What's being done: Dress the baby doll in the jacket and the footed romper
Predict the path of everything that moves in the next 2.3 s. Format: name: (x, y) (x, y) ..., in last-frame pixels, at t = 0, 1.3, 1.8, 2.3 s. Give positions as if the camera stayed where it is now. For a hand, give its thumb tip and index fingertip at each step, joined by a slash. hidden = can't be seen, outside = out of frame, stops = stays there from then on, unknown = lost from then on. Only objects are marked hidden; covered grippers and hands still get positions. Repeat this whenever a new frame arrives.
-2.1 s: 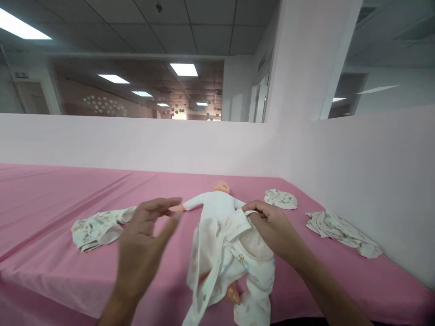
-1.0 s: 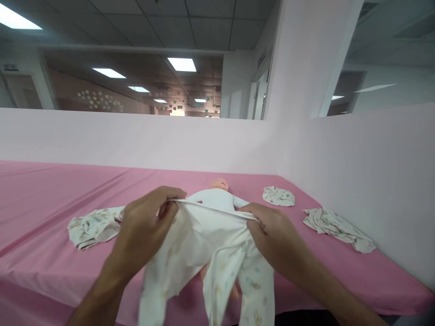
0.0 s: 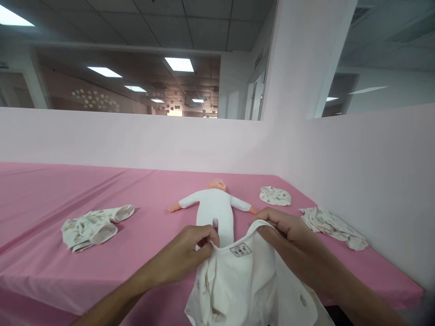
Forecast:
white printed baby jacket: (241, 285) (215, 292) (213, 284) (191, 273)
left hand: (209, 243)/(216, 253) (152, 235)/(155, 244) (148, 229)/(154, 235) (107, 216)/(114, 216)
right hand: (262, 224)/(257, 238) (285, 273)/(290, 286) (280, 251)/(303, 270) (262, 238)/(291, 244)

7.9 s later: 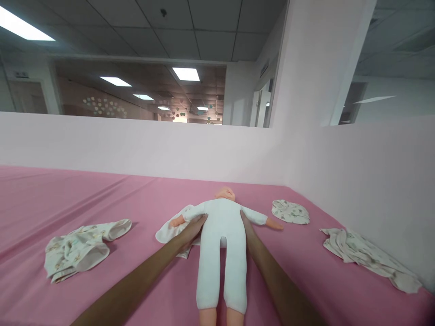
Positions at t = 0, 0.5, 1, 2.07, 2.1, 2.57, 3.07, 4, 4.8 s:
baby doll with white cloth body: (224, 226) (223, 226) (225, 227) (228, 222) (228, 222) (222, 235) (224, 233) (233, 235) (231, 239)
white printed baby jacket: (178, 235) (178, 235) hidden (173, 224) (174, 223) (188, 226) (198, 222) hidden (252, 237)

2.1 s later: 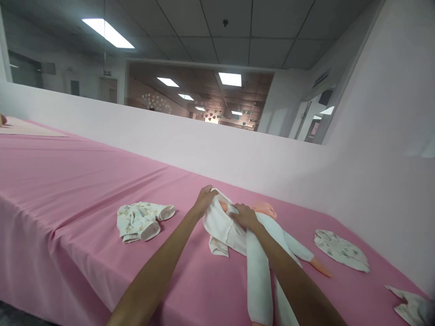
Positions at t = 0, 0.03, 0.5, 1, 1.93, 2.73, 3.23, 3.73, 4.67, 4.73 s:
baby doll with white cloth body: (271, 241) (272, 241) (266, 253) (269, 252) (283, 259) (288, 264) (281, 255) (280, 252) hidden hidden
white printed baby jacket: (223, 226) (224, 226) (238, 234) (238, 230) hidden (298, 267) (299, 270) (301, 266) (332, 274) (329, 273)
left hand: (218, 191)/(213, 194) (220, 191)/(215, 195) (258, 205)/(250, 205) (198, 219)/(202, 218) (295, 241)/(299, 234) (301, 246)/(297, 241) (297, 248)/(298, 242) (320, 248)/(314, 246) unknown
right hand: (231, 212)/(233, 207) (231, 213)/(232, 208) (240, 208)/(238, 204) (258, 214)/(250, 208) unknown

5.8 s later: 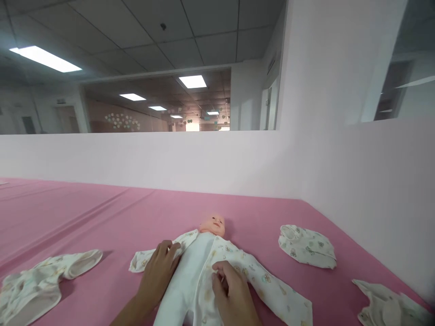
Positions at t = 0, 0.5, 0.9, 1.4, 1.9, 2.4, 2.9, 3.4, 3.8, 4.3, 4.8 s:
white printed baby jacket: (221, 254) (220, 264) (220, 263) (216, 266) (214, 289) (223, 283) (220, 279) (215, 281) (211, 295) (185, 267) (185, 267)
left hand: (175, 255)/(180, 247) (172, 259)/(172, 267) (183, 242)/(180, 256) (198, 227)/(195, 221) (201, 232)/(196, 234) (200, 229)/(204, 230) (202, 233)/(203, 239) (202, 233)/(206, 234) (203, 233)/(203, 239) (204, 232)/(200, 238) (205, 238)/(209, 237)
right hand: (214, 274)/(209, 272) (216, 295)/(211, 279) (218, 295)/(214, 280) (222, 284)/(218, 285) (210, 242)/(215, 243) (220, 230)/(221, 234) (217, 231)/(226, 236) (210, 228)/(215, 238) (206, 235)/(202, 245) (205, 236)/(203, 231) (206, 239)/(202, 230)

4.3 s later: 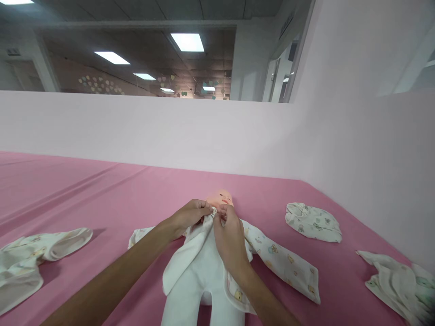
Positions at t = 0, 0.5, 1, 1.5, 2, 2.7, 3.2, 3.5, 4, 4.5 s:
white printed baby jacket: (197, 246) (197, 246) (260, 244) (220, 221) (217, 221) (224, 225) (219, 226) (217, 223) (216, 222) (217, 220)
left hand: (216, 210)/(211, 216) (218, 216)/(221, 215) (211, 227)/(218, 221) (212, 227)/(203, 234) (204, 219)/(207, 222) (212, 225)/(215, 228) (211, 227)/(212, 234) (208, 231)/(209, 237) (212, 230)/(211, 234) (216, 232)/(217, 237)
right hand: (219, 214)/(214, 209) (219, 217)/(213, 208) (224, 217)/(216, 211) (233, 229)/(226, 228) (230, 227)/(230, 231) (242, 238)/(245, 239) (231, 226)/(238, 234) (226, 231)/(222, 239) (223, 235)/(212, 239) (227, 238)/(215, 238)

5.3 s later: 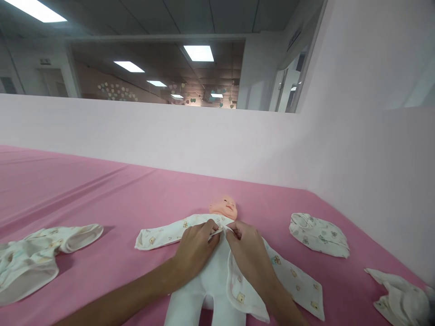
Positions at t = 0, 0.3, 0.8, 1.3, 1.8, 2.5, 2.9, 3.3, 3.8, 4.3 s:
left hand: (215, 230)/(214, 238) (212, 235)/(213, 241) (216, 234)/(215, 239) (218, 226)/(211, 234) (218, 228)/(213, 236) (201, 253)/(204, 259) (211, 257)/(214, 255) (207, 253)/(212, 241) (212, 257)/(218, 248) (215, 264)/(224, 260)
right hand: (232, 231)/(228, 239) (229, 233)/(226, 241) (225, 238)/(224, 250) (227, 234)/(221, 237) (223, 241)/(218, 251) (236, 260)/(228, 262) (232, 260)/(224, 262) (233, 260)/(224, 262) (232, 262)/(225, 263) (232, 270)/(225, 268)

